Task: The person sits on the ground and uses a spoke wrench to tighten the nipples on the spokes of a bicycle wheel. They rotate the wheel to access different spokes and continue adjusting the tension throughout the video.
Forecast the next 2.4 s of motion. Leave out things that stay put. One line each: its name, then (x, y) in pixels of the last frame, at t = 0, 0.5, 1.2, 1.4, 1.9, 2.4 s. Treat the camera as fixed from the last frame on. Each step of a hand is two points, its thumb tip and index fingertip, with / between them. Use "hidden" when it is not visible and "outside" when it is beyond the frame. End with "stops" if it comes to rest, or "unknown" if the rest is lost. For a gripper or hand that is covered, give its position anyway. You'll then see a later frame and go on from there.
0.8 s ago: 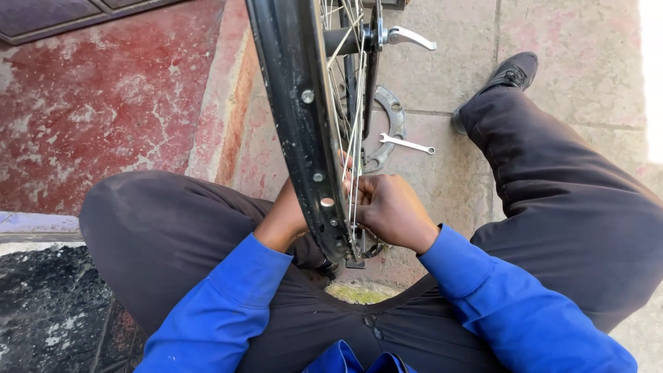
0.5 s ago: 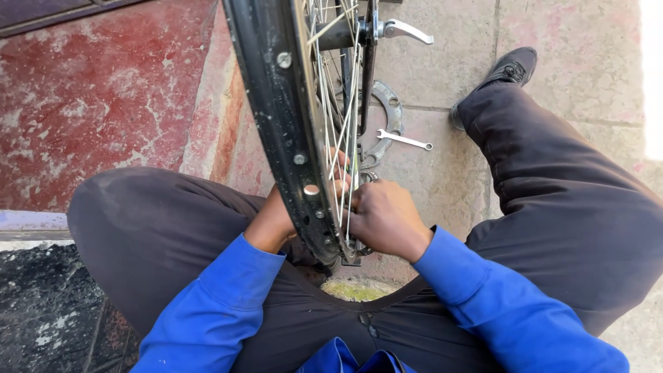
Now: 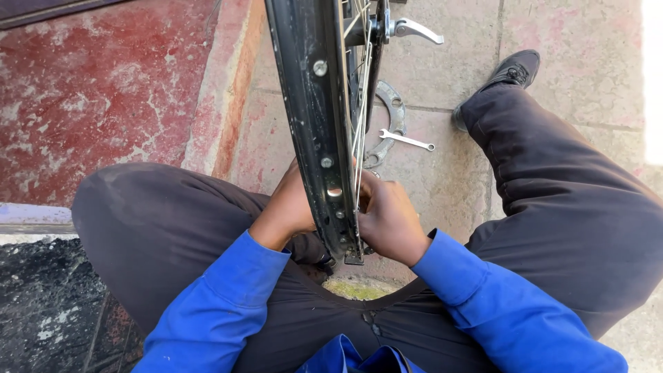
left hand: (343, 198)/(351, 162) (342, 201)/(349, 168) (358, 202)/(362, 172) (352, 204)/(357, 175) (335, 208)/(339, 186) (337, 192)/(322, 179)
right hand: (331, 208)/(351, 204) (359, 224)/(333, 190) (348, 222)/(373, 222) (351, 228)/(372, 234) (359, 229)/(364, 239) (358, 232)/(364, 241)

